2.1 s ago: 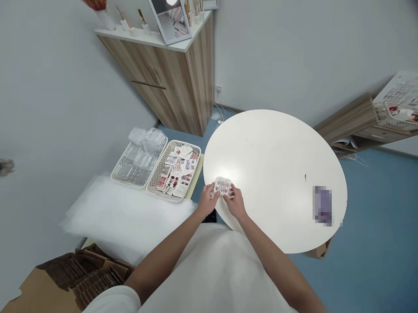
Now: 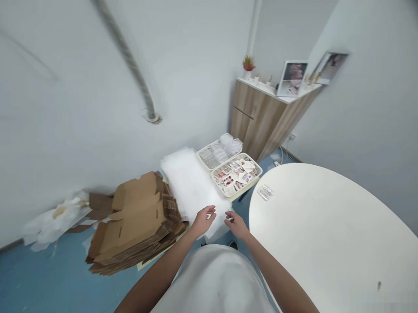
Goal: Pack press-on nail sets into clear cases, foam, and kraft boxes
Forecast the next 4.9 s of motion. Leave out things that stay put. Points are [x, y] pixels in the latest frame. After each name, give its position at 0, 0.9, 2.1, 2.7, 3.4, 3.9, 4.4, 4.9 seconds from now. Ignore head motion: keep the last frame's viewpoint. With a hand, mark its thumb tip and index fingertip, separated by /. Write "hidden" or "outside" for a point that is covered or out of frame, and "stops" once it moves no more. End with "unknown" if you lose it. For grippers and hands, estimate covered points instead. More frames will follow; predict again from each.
white foam sheet: [194, 187] [194, 187] [191, 184] [205, 196] [259, 233] [305, 268] [307, 268] [309, 260]
left hand: [216, 214]/[216, 208] [204, 194]/[200, 192] [202, 193]/[199, 194] [205, 206]/[200, 202] [243, 220]/[240, 208] [284, 248]/[287, 241] [286, 256]/[290, 242] [290, 270]/[297, 258]
right hand: [227, 221]/[225, 214] [205, 201]/[205, 192] [207, 191]/[203, 186] [211, 198]/[205, 188] [280, 245]/[286, 232] [331, 296]/[339, 282] [330, 301]/[338, 287] [315, 293]/[317, 276]

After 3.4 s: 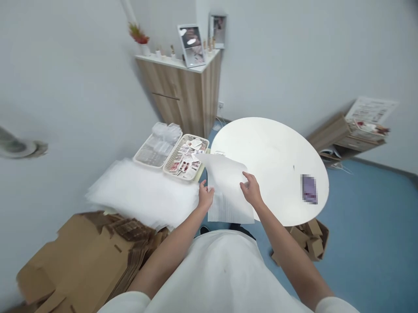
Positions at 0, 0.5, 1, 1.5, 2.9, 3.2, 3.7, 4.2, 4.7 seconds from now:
clear case of press-on nails: [219, 157] [219, 157] [219, 157] [219, 157] [221, 159] [234, 166] [263, 189] [263, 198] [264, 198]
white foam sheet: [228, 188] [260, 189] [261, 188] [261, 183] [263, 182] [263, 182] [263, 182] [263, 182] [262, 185]
left hand: [213, 188]/[206, 181] [248, 185]/[248, 179] [252, 189]/[250, 179] [257, 196]/[258, 186] [217, 164]/[215, 159] [231, 172]/[230, 167] [258, 193]/[259, 187] [259, 205]/[258, 199] [258, 208]/[263, 202]
right hand: [243, 184]/[243, 173] [280, 190]/[280, 180] [281, 194]/[281, 184] [273, 196]/[271, 186] [223, 165]/[225, 160] [235, 174]/[237, 168] [271, 199]/[269, 192] [271, 209]/[267, 202] [275, 210]/[277, 207]

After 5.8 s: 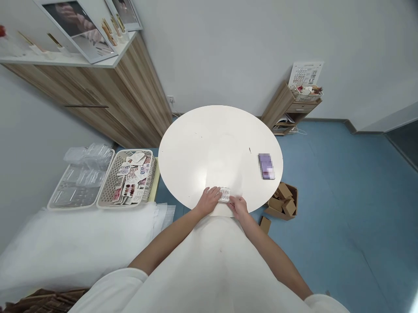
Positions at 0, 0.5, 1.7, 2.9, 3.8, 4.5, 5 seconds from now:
white foam sheet: [224, 181] [225, 182] [224, 172] [222, 176] [222, 177] [223, 178] [223, 180]
left hand: [216, 201]/[223, 196] [217, 201]/[224, 194] [220, 182]/[222, 182] [220, 198]/[224, 186] [214, 188]/[217, 186] [207, 181]/[205, 185] [221, 195]/[225, 185]
right hand: [230, 197]/[234, 196] [231, 196]/[232, 195] [234, 184]/[229, 181] [228, 197]/[223, 186] [227, 187]/[224, 185] [239, 184]/[238, 184] [235, 184]/[238, 180]

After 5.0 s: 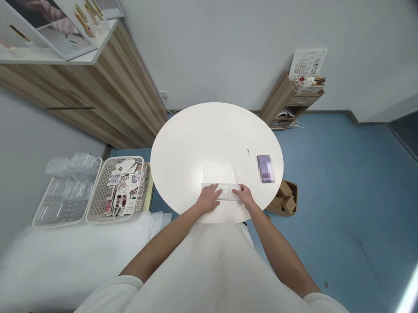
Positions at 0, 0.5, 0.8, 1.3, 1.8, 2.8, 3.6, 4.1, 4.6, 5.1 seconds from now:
white foam sheet: [220, 185] [221, 190] [221, 190] [215, 188] [215, 193] [221, 190] [220, 199] [216, 210] [218, 204] [227, 204]
left hand: [219, 202]/[222, 192] [217, 203]/[223, 193] [217, 202]/[223, 193] [206, 201]/[199, 191] unknown
right hand: [233, 190]/[236, 185] [236, 198]/[244, 192] [233, 196]/[233, 194] [225, 197]/[222, 188] [222, 202]/[220, 191] [223, 196]/[221, 194] [223, 213]/[218, 201] [222, 202]/[223, 207] [224, 198]/[227, 187] [224, 215]/[222, 202]

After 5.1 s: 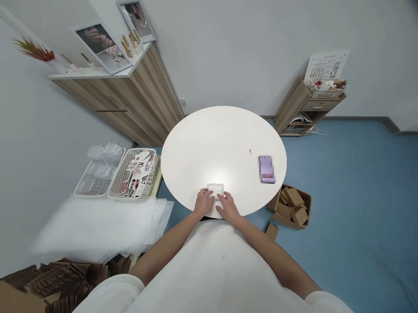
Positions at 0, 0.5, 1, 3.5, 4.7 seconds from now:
white foam sheet: [216, 192] [214, 192] [181, 172] [167, 162] [167, 162]
left hand: [213, 196]/[213, 193] [207, 195]/[206, 192] [177, 184]/[176, 177] [38, 271]/[53, 249] outside
right hand: [218, 208]/[217, 195] [216, 201]/[218, 191] [182, 184]/[186, 173] [158, 216]/[159, 202] [60, 296]/[44, 300]

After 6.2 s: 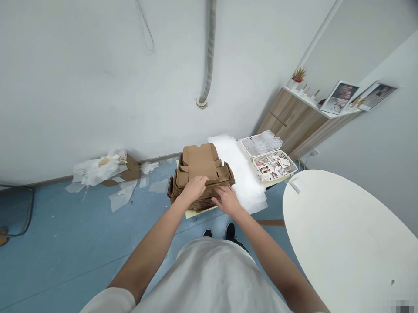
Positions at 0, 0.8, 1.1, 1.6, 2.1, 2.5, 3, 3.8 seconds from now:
flat kraft cardboard box: [201, 167] [220, 172] [244, 175] [333, 222] [354, 252] [337, 253] [338, 244] [333, 242]
left hand: [203, 184]/[208, 182] [226, 199]/[231, 197] [249, 203]/[257, 201] [321, 238]/[319, 213] [322, 236]/[308, 229] [314, 232]/[309, 228] [313, 225]/[310, 219] [314, 244]/[327, 235]
right hand: [213, 197]/[212, 189] [243, 188]/[246, 176] [272, 192]/[273, 184] [371, 250]/[360, 242] [411, 300]/[396, 289] [380, 301]/[366, 292] [359, 283]/[355, 277] [363, 262]/[354, 259]

